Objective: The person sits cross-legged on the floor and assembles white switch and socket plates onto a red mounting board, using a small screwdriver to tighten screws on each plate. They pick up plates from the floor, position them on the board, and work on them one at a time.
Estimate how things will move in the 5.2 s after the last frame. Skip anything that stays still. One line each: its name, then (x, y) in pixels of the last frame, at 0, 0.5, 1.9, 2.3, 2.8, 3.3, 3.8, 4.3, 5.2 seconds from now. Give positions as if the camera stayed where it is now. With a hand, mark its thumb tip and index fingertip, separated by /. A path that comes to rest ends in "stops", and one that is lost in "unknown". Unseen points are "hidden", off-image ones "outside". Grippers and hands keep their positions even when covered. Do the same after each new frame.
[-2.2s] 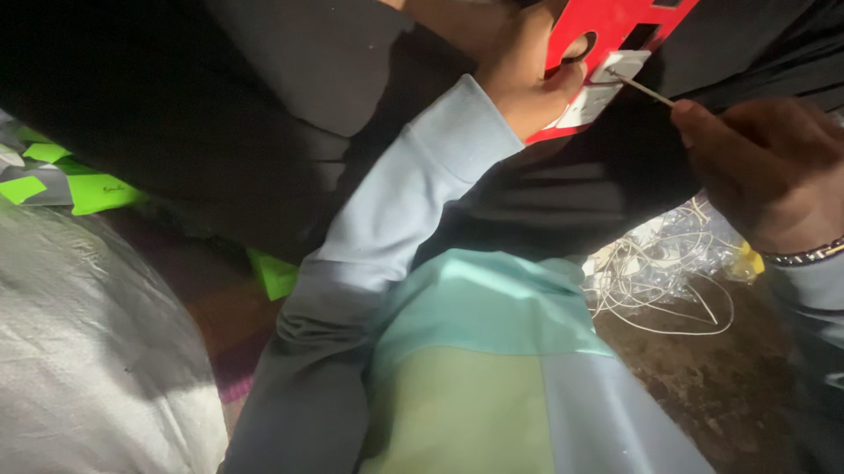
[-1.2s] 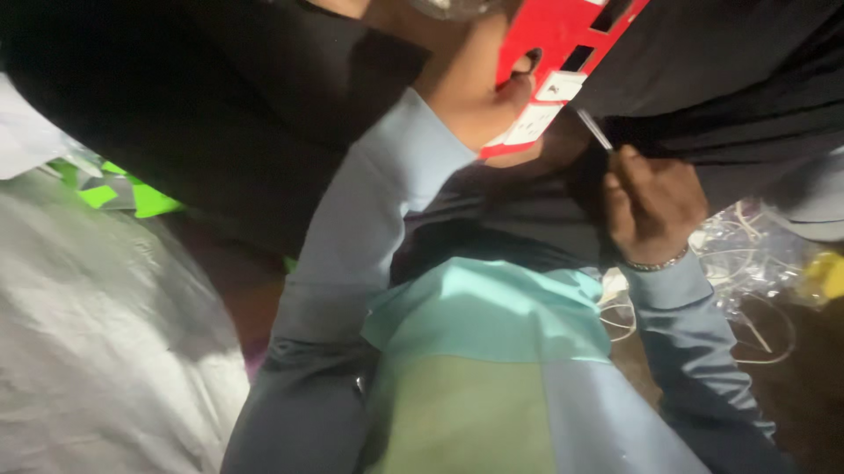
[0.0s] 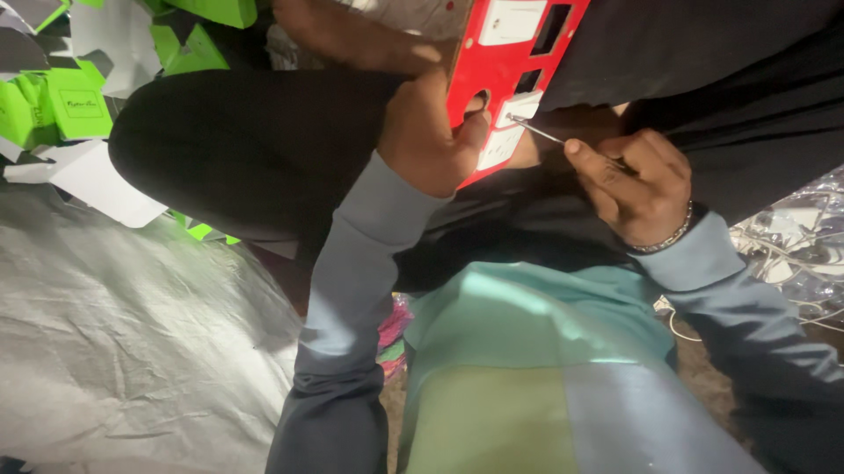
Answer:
red mounting board with white switches: (508, 72) (517, 80) (519, 78) (515, 78) (526, 74) (532, 73) (529, 72) (529, 70) (483, 67)
small screwdriver: (567, 145) (577, 146) (581, 144) (572, 154) (571, 150) (580, 133) (584, 143) (576, 142) (541, 115)
left hand: (480, 114)/(471, 95) (495, 123)/(483, 104) (492, 122)/(481, 91) (492, 123)/(478, 105) (494, 129)/(482, 110) (503, 129)/(491, 105) (492, 125)/(482, 94) (500, 117)/(494, 87) (465, 78)/(453, 48)
right hand: (583, 164)/(569, 145) (610, 178)/(587, 151) (580, 162)/(580, 131) (572, 167)/(560, 160) (573, 153)/(575, 149) (587, 148)/(590, 128) (582, 156)/(586, 138) (567, 158)/(556, 145) (544, 111)/(530, 117)

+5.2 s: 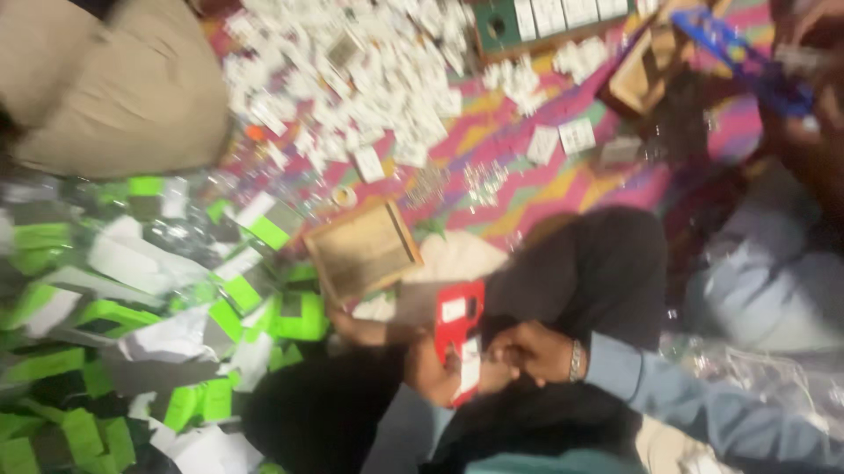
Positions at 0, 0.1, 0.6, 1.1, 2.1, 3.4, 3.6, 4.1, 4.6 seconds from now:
red mounting board with white switches: (460, 338) (459, 333) (462, 317) (472, 328) stops
small screwdriver: (505, 358) (500, 344) (500, 347) (518, 348) (521, 362) (522, 359) (521, 354) (525, 365) (529, 363)
left hand: (450, 348)/(438, 332) (451, 344)/(451, 328) (452, 335)/(455, 317) (467, 337)/(467, 328) (469, 359)/(461, 347) (469, 362)/(459, 350) (470, 360)/(458, 344) (473, 364)/(465, 352) (470, 356)/(463, 345)
right hand: (505, 355)/(499, 361) (505, 355)/(498, 346) (504, 354)/(497, 346) (532, 354)/(520, 343) (526, 370)/(520, 355) (527, 368)/(525, 356) (524, 364)/(527, 352) (530, 378)/(526, 362) (530, 382)/(526, 371)

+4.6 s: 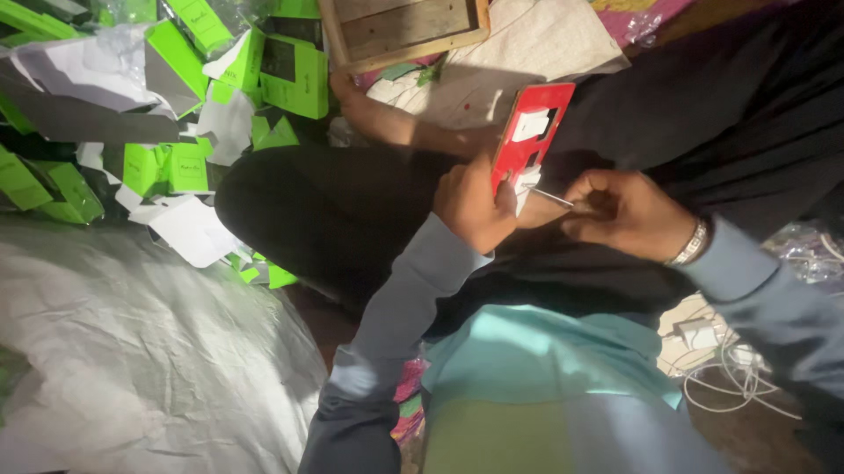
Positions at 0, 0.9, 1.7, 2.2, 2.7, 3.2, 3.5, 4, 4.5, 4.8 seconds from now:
left hand: (507, 181)/(501, 166) (512, 185)/(503, 165) (512, 182)/(503, 158) (512, 187)/(504, 159) (515, 190)/(510, 155) (512, 186)/(501, 163) (513, 190)/(503, 148) (511, 187)/(504, 164) stops
right hand: (568, 227)/(567, 213) (573, 207)/(579, 196) (574, 191)/(564, 214) (579, 208)/(589, 189) (577, 212)/(589, 198) (575, 211)/(589, 200) (574, 200)/(569, 206) (574, 208)/(577, 197) (576, 217)/(584, 202) (567, 204)/(553, 219)

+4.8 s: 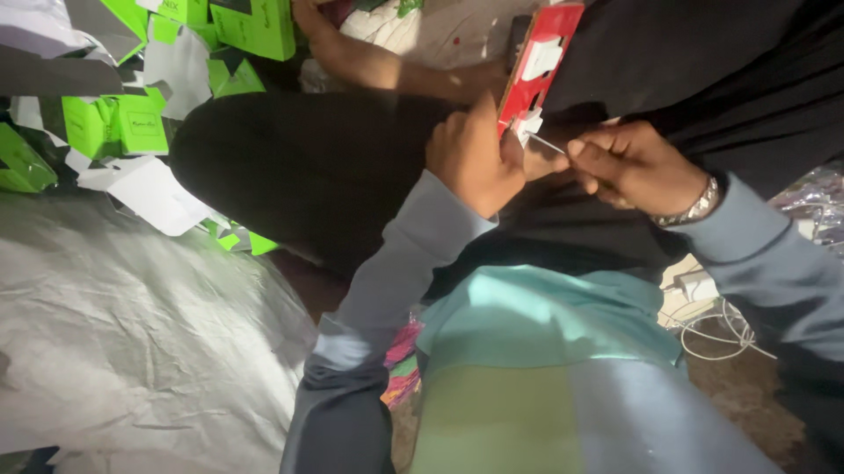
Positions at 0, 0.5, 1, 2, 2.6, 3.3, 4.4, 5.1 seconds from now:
left hand: (507, 137)/(499, 112) (506, 136)/(509, 95) (507, 140)/(502, 117) (503, 135)/(492, 120) (505, 137)/(496, 118) (502, 136)/(496, 112) (505, 135)/(492, 104) (500, 135)/(489, 118)
right hand: (569, 154)/(553, 171) (565, 165)/(564, 142) (576, 169)/(570, 145) (573, 165)/(580, 144) (571, 161)/(578, 139) (572, 166)/(567, 149) (566, 155)/(566, 147) (564, 162)/(559, 149)

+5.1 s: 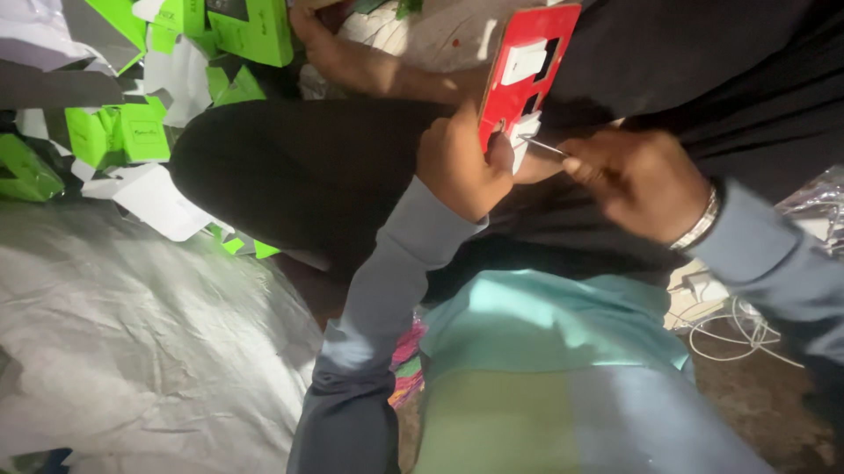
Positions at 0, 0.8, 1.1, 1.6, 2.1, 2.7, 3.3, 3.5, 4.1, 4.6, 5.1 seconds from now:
small screwdriver: (570, 155) (566, 157) (565, 191) (568, 155) (565, 156) (566, 153) (571, 159) (563, 154) (576, 160) (567, 154) (576, 155)
left hand: (503, 137)/(491, 120) (503, 136)/(492, 121) (503, 138)/(494, 119) (501, 137)/(485, 127) (504, 139)/(490, 127) (504, 136)/(491, 124) (504, 136)/(486, 131) (507, 139)/(501, 108) (509, 139)/(498, 122) (509, 136)/(498, 108) (511, 138)/(503, 105)
right hand: (568, 164)/(562, 151) (567, 158)/(552, 147) (553, 174)/(548, 176) (577, 168)/(576, 151) (564, 162)/(569, 146) (569, 165)/(567, 153) (571, 172)/(569, 145) (579, 177)/(569, 151) (562, 175)/(561, 149) (563, 161)/(547, 166) (573, 164)/(585, 147)

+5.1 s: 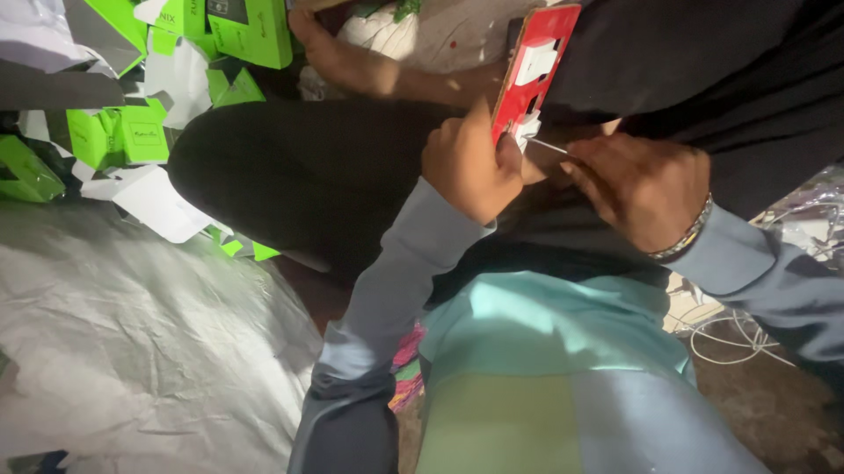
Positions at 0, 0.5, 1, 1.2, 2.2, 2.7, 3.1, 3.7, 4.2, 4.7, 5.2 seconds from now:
red mounting board with white switches: (525, 96) (523, 99) (520, 98) (515, 98) (511, 98) (511, 98) (515, 98) (520, 101) (513, 100) stops
small screwdriver: (574, 155) (578, 159) (566, 155) (570, 161) (558, 156) (555, 156) (571, 162) (564, 163) (568, 159) (563, 167) (557, 164)
left hand: (508, 139)/(501, 107) (506, 139)/(495, 126) (501, 138)/(492, 122) (502, 138)/(484, 131) (496, 138)/(493, 110) (498, 138)/(486, 129) (500, 138)/(488, 127) (501, 142)/(491, 127) (498, 140)/(487, 126) (497, 143)/(491, 111) (495, 132)/(493, 107)
right hand: (570, 165)/(583, 148) (571, 179)/(577, 150) (559, 162)/(559, 170) (566, 175)/(562, 155) (554, 169)/(561, 148) (558, 172)/(557, 153) (565, 180)/(572, 152) (565, 160)/(553, 171) (561, 170)/(567, 153) (553, 181)/(553, 171) (566, 159)/(547, 161)

